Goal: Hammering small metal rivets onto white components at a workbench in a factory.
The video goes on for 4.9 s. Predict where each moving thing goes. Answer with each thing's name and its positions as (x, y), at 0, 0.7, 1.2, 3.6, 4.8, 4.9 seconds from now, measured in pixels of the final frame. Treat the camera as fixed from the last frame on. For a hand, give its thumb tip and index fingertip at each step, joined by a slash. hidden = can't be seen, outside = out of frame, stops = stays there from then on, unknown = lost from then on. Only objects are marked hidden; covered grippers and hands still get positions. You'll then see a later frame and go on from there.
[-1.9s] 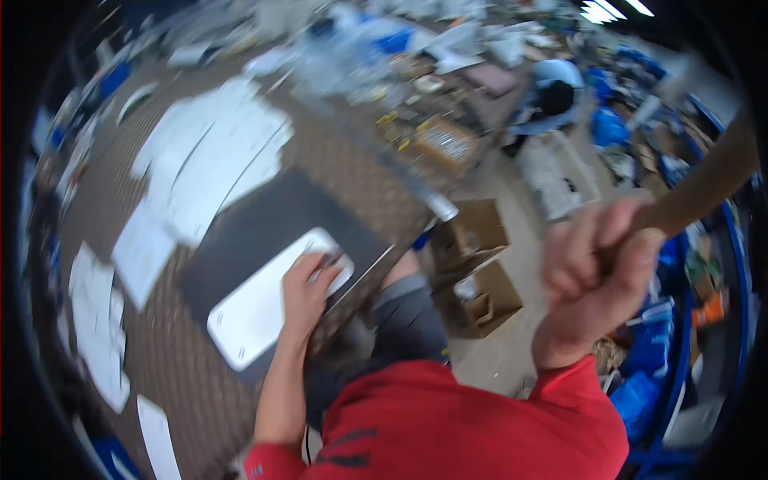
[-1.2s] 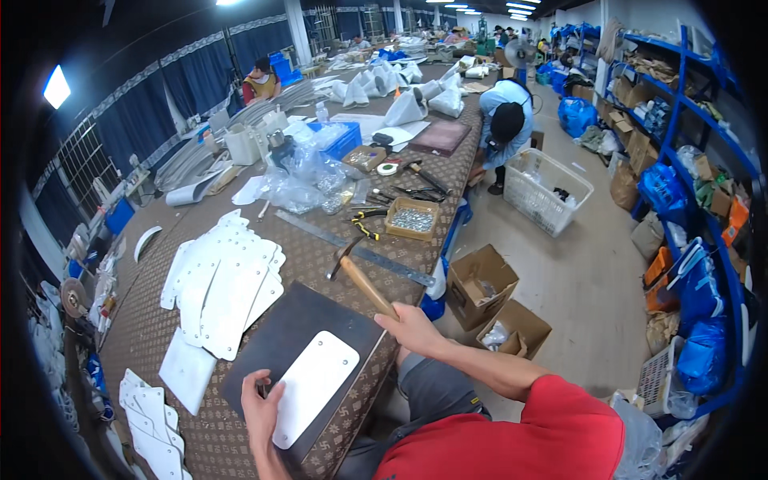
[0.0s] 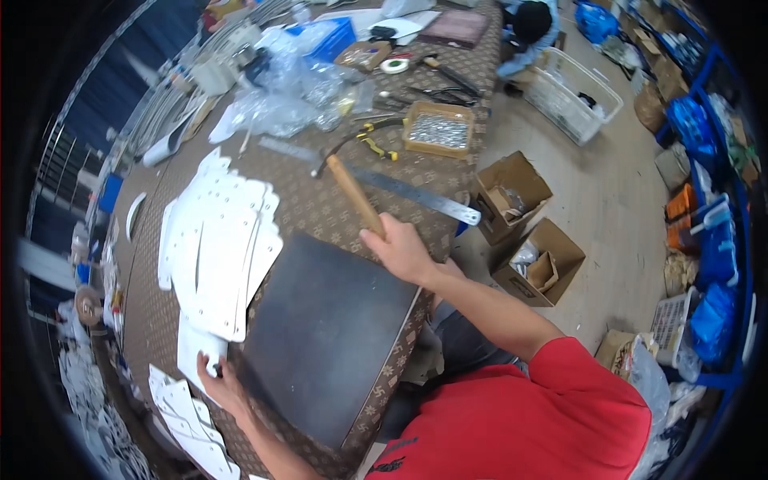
wooden-handled hammer: (353, 196) (378, 176) (356, 189) (296, 371) (303, 315) (314, 288)
metal rivet punch: (218, 367) hidden hidden (286, 389) (294, 383) (296, 341)
white riveted panel: hidden hidden (183, 410) (342, 361) stops
left hand: (221, 359)/(202, 355) (217, 408)/(202, 408) (208, 414)/(196, 409) (296, 393)/(287, 386) (311, 383)/(304, 375) (305, 345)/(298, 336)
right hand: (366, 233)/(381, 234) (385, 219)/(393, 221) (366, 225)/(382, 224) (356, 372)/(363, 363) (399, 392)/(415, 377) (414, 373)/(425, 364)

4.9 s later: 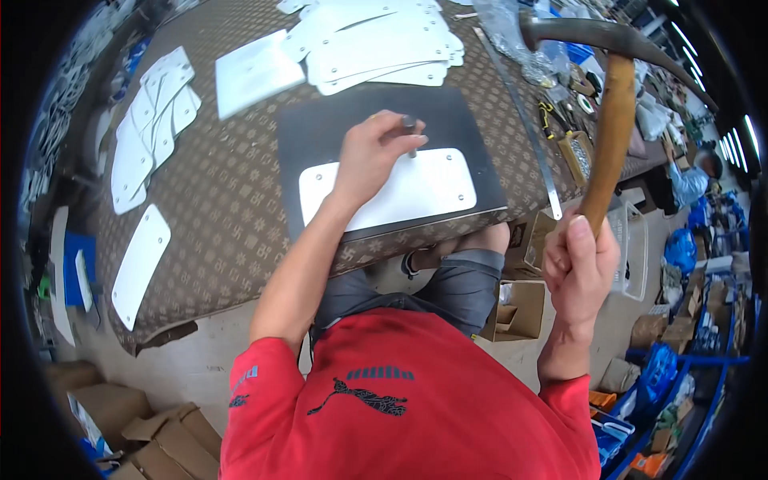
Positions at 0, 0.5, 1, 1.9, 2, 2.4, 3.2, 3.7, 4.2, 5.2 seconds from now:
wooden-handled hammer: (614, 120) (596, 148) (581, 167) (569, 202) (568, 191) (569, 146) (544, 134) (550, 146) (556, 148) (555, 136)
metal rivet punch: (409, 131) (459, 138) (459, 144) (473, 166) (431, 151) (316, 180) (287, 57) hidden hidden (345, 185)
white riveted panel: (390, 190) (390, 190) (390, 190) (390, 190) (390, 190) (384, 189) (383, 57) stops
white riveted panel: hidden hidden hidden hidden hidden hidden hidden hidden (133, 148) (392, 172)
left hand: (415, 140)/(413, 131) (462, 149)/(461, 142) (466, 156)/(463, 148) (478, 179)/(472, 171) (451, 159)/(444, 158) (326, 211)/(315, 165) (301, 58)/(290, 49) (189, 114)/(167, 104) (150, 132)/(130, 143) (341, 198)/(342, 180)
right hand: (578, 215)/(563, 225) (713, 254)/(696, 246) (567, 226)/(564, 243) (549, 259)/(546, 272) (548, 242)/(545, 256) (541, 163)/(537, 175) (524, 160)/(521, 171) (532, 164)/(527, 175) (536, 164)/(532, 178) (535, 157)/(532, 171)

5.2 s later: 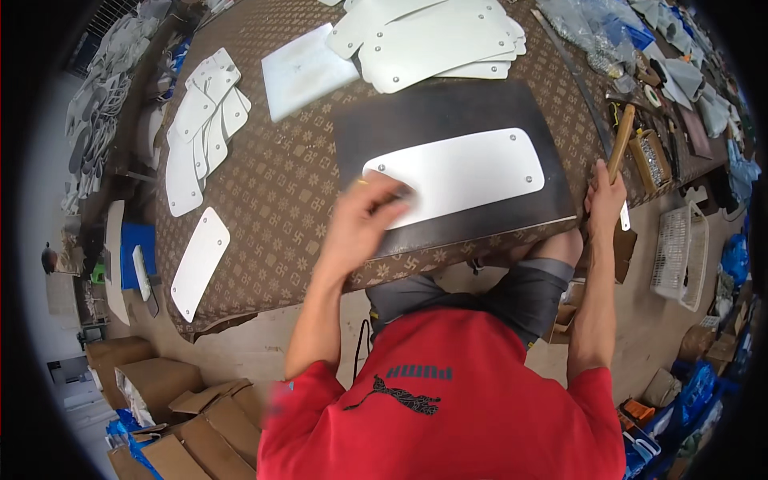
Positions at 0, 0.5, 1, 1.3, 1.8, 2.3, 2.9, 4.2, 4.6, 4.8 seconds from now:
wooden-handled hammer: (622, 138) (517, 148) (442, 149) (530, 141) (724, 328) (649, 212) (726, 161) (602, 194) (620, 160) (605, 135)
metal rivet punch: (404, 194) (367, 146) (383, 147) (373, 166) (396, 196) (459, 128) (513, 118) (539, 162) (440, 140) (415, 159)
left hand: (400, 208)/(401, 189) (377, 155)/(374, 139) (388, 161)/(385, 148) (385, 176)/(383, 163) (401, 207)/(402, 193) (469, 143)/(470, 131) (520, 128)/(519, 120) (539, 174)/(538, 165) (465, 162)/(446, 134) (424, 186)/(411, 140)
right hand: (601, 160)/(598, 175) (532, 205)/(533, 221) (497, 201)/(503, 207) (531, 223)/(535, 242) (578, 310)/(566, 297) (595, 269)/(580, 276) (692, 201)/(677, 203) (603, 253)/(604, 261) (604, 192)/(603, 212) (589, 159)/(589, 175)

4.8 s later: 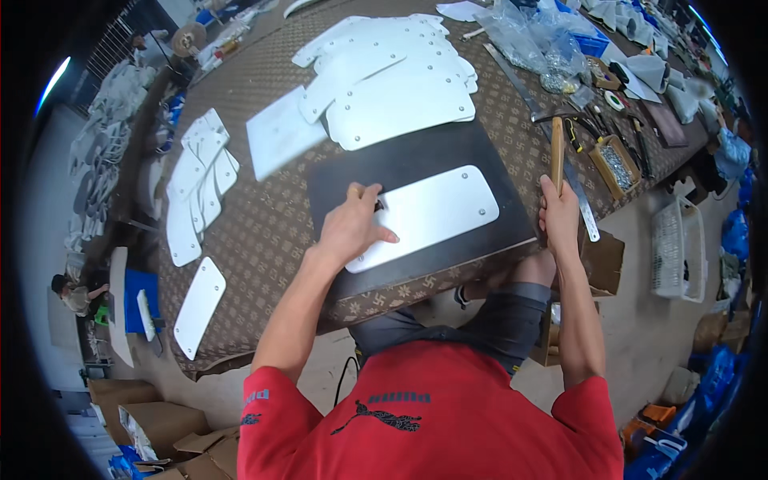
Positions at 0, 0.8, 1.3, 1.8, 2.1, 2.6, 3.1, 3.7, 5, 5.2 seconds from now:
wooden-handled hammer: (557, 151) (551, 159) (556, 158) (567, 157) (572, 157) (571, 155) (565, 152) (535, 146) (639, 143) (415, 216)
metal rivet punch: (378, 205) hidden hidden (255, 162) (226, 173) (180, 194) (333, 215) (326, 190) (349, 236) (359, 240)
white riveted panel: (422, 217) (389, 115) (373, 79) (391, 97) stops
white riveted panel: hidden hidden hidden (176, 175) (175, 176) (174, 169) (395, 225) (410, 218) stops
left hand: (389, 229)/(374, 188) (408, 136)/(403, 110) (394, 95)/(389, 75) (262, 162)/(254, 155) (198, 183)/(182, 189) (189, 183)/(186, 185) (353, 212)/(349, 213) (332, 192)/(330, 184) (356, 249)/(357, 238) (360, 253)/(358, 240)
right hand: (545, 178)/(547, 194) (537, 184)/(541, 199) (540, 184)/(543, 197) (553, 177)/(557, 191) (559, 178)/(562, 189) (558, 178)/(560, 186) (551, 173)/(557, 186) (531, 180)/(534, 198) (556, 209)/(537, 230) (460, 287)/(469, 283)

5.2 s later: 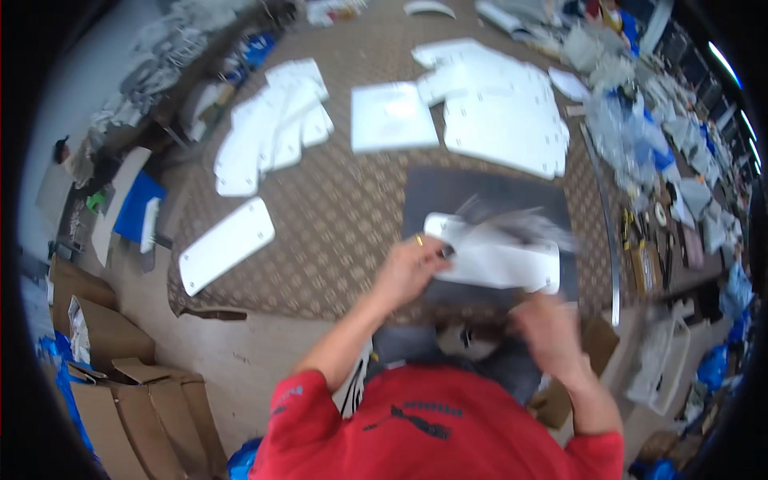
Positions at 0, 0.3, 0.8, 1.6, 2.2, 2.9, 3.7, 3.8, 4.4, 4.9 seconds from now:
wooden-handled hammer: (522, 252) (570, 262) (609, 285) (719, 324) (607, 293) (604, 292) (600, 291) (600, 297) (600, 302) (584, 287)
metal rivet punch: (445, 252) (445, 245) (523, 201) (551, 233) (535, 230) (528, 268) (522, 262) (525, 244) (545, 249) (549, 254)
left hand: (441, 264)/(444, 252) (452, 256)/(453, 246) (525, 214)/(528, 208) (549, 242)/(551, 235) (545, 245)/(544, 243) (529, 273)/(533, 267) (527, 268)/(527, 260) (529, 256)/(524, 253) (545, 260)/(547, 252) (546, 266)/(544, 258)
right hand: (539, 322)/(542, 321) (555, 309)/(553, 319) (587, 320)/(584, 332) (662, 309)/(653, 318) (588, 321)/(586, 335) unknown

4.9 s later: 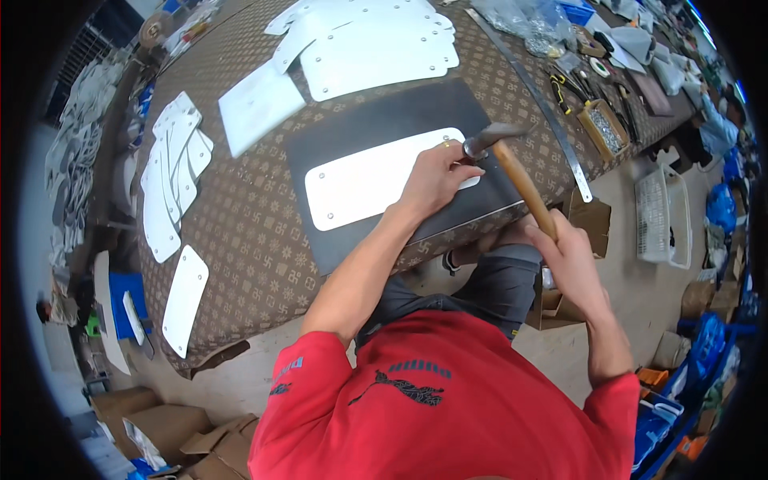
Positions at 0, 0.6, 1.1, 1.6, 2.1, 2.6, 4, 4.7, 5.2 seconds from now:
wooden-handled hammer: (520, 180) (530, 108) (529, 113) (532, 111) (545, 114) (544, 112) (433, 138) outside (394, 125)
metal rivet punch: (468, 157) (302, 171) (295, 189) (243, 165) (206, 149) hidden (279, 176) (316, 156) (323, 154)
white riveted panel: (386, 179) (389, 174) (389, 182) (386, 111) (357, 71) stops
white riveted panel: hidden hidden hidden hidden hidden (154, 212) (373, 189) (379, 178) (379, 178)
left hand: (469, 171)/(465, 163) (317, 180)/(302, 158) (316, 195)/(297, 197) (324, 137)/(301, 134) (214, 145)/(204, 145) (174, 216)/(164, 220) (299, 176)/(299, 166) (326, 164)/(324, 157) (327, 164)/(325, 157)
right hand: (539, 222)/(544, 232) (525, 144)/(530, 159) (519, 144)/(522, 156) (522, 140)/(525, 154) (532, 140)/(535, 151) (535, 139)/(539, 152) (462, 191)/(469, 189) (483, 102)/(477, 117) (416, 184)/(433, 193)

